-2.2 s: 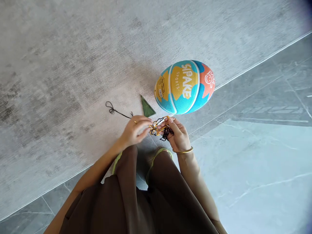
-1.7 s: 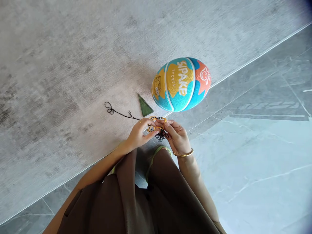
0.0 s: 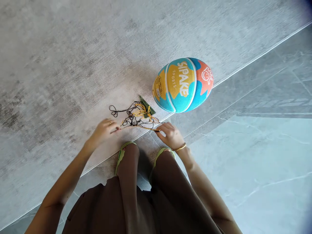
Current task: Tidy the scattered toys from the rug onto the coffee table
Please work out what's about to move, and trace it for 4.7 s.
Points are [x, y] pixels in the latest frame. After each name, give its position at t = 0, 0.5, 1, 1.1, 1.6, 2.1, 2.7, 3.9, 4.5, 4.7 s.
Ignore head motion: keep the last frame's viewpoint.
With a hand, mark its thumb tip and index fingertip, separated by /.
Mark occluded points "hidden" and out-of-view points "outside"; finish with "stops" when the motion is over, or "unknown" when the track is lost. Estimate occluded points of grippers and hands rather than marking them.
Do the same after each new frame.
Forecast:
yellow and black string ball net: [139, 116] [141, 123] [139, 124] [139, 124] [137, 123] [137, 125] [149, 129] [157, 138] [162, 135] [164, 134]
left hand: [120, 130]/[119, 130] [136, 122]/[136, 121] [121, 117]/[121, 118] [120, 118]/[119, 119] [143, 125]/[139, 129] [137, 129]/[134, 130] [134, 126]/[126, 124] [140, 141]/[146, 139] [135, 126]/[136, 122] [144, 127]/[144, 127]
right hand: [156, 131]/[155, 132] [147, 127]/[148, 125] [158, 119]/[158, 122] [160, 122]/[159, 124] [140, 143]/[138, 144] [144, 124]/[146, 127] [175, 131]/[175, 127] [178, 146]/[178, 144] [191, 137]/[190, 136] [185, 139]/[187, 137]

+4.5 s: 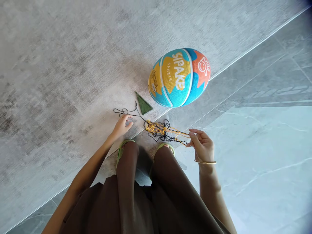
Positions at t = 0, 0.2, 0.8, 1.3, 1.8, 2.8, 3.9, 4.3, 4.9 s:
yellow and black string ball net: [159, 131] [161, 130] [161, 129] [157, 127] [155, 125] [152, 124] [158, 123] [172, 123] [184, 123]
left hand: [132, 123]/[133, 119] [141, 124]/[141, 124] [147, 124]/[147, 122] [147, 113]/[149, 115] [134, 116]/[131, 113] [154, 117]/[153, 119] [141, 117]/[143, 111] [129, 116]/[129, 117] [105, 116]/[104, 113]
right hand: [189, 132]/[188, 130] [183, 134]/[185, 131] [152, 119]/[153, 121] [165, 123]/[163, 124] [183, 123]/[181, 125] [163, 127]/[159, 123] [188, 122]/[182, 126] [221, 125]/[213, 128] [230, 130]/[213, 129]

